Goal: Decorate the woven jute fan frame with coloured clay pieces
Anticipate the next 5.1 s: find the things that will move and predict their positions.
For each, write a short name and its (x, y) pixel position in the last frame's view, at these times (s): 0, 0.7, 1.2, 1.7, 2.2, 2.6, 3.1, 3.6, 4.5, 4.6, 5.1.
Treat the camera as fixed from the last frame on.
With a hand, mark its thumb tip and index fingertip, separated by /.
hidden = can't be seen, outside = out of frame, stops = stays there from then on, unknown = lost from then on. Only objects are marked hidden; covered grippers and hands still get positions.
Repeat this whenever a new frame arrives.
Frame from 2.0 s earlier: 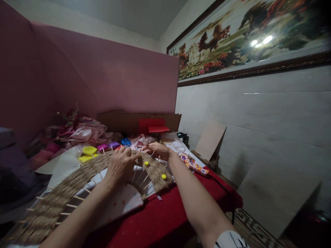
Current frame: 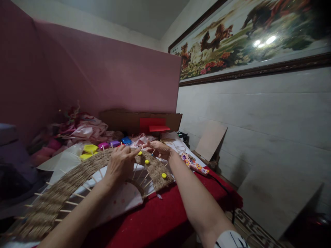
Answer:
left hand: (133, 156)/(141, 151) (139, 154)/(139, 155) (139, 153)/(141, 153) (134, 152)/(135, 154) (133, 156)/(136, 156) (133, 156)/(136, 157) (135, 156)/(139, 153) (139, 154)/(139, 153) (133, 155)/(134, 156) stops

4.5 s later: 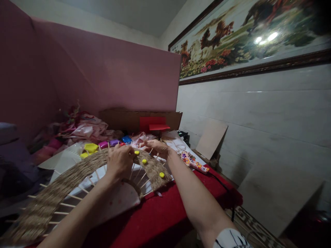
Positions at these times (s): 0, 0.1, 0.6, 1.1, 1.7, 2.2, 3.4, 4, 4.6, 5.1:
left hand: (133, 153)/(134, 155) (134, 153)/(134, 155) (133, 153)/(134, 155) (134, 152)/(133, 154) (131, 152)/(134, 153) (133, 153)/(138, 152) (132, 155)/(135, 159) (133, 155)/(137, 157) (133, 155)/(137, 157) (122, 143)/(124, 141)

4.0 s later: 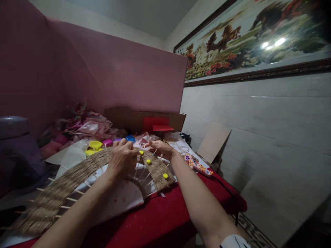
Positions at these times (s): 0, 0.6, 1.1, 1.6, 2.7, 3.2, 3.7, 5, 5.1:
left hand: (137, 154)/(141, 156) (138, 154)/(142, 157) (127, 142)/(129, 139) (131, 148)/(130, 146) (129, 146)/(128, 150) (123, 146)/(122, 147) (124, 154)/(126, 153) (126, 155)/(127, 157) (126, 155)/(127, 157)
right hand: (148, 141)/(144, 148) (148, 141)/(144, 148) (146, 145)/(147, 151) (139, 144)/(135, 144) (136, 145)/(132, 142) (144, 140)/(144, 147) (135, 140)/(139, 148) (136, 143)/(137, 150) (136, 143)/(137, 150)

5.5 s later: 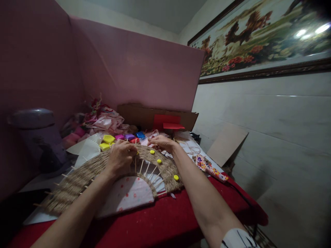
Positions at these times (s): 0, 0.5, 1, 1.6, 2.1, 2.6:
left hand: (135, 151)/(137, 153) (131, 150)/(140, 151) (127, 154)/(138, 151) (128, 155)/(138, 151) (130, 156)/(138, 154) (126, 153)/(135, 153)

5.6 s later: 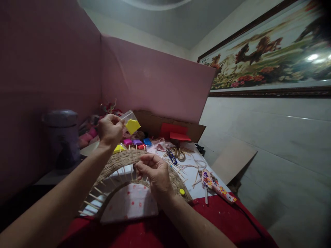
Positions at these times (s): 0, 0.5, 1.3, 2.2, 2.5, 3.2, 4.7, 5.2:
clear bag of yellow clay: (131, 124) (124, 141) (150, 149) (152, 151) (149, 150) (147, 154) (136, 157) (135, 157)
left hand: (124, 120)/(122, 122) (114, 138)/(112, 140) (142, 161)/(146, 159) (142, 162)/(146, 157) (137, 157)/(139, 157) (141, 161)/(145, 161) (139, 154)/(138, 158) (139, 152)/(138, 159)
right hand: (137, 164)/(142, 159) (139, 161)/(140, 155) (150, 153)/(146, 160) (146, 158)/(142, 163) (145, 164)/(142, 167) (145, 160)/(149, 157) (139, 165)/(137, 161) (137, 166)/(136, 163)

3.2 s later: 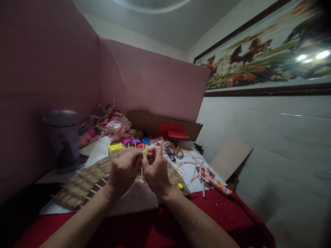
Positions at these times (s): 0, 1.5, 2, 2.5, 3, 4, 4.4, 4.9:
clear bag of yellow clay: (146, 150) (135, 153) stops
left hand: (141, 157)/(144, 157) (139, 150)/(137, 154) (138, 148)/(137, 155) (137, 147)/(135, 154) (137, 147)/(136, 155) (142, 155)/(137, 149) (141, 150)/(138, 155) (141, 152)/(140, 156)
right hand: (145, 156)/(148, 153) (138, 160)/(137, 157) (137, 161)/(136, 159) (137, 161)/(137, 164) (142, 161)/(134, 159) (144, 158)/(143, 163) (143, 158)/(141, 162) (141, 162)/(145, 167)

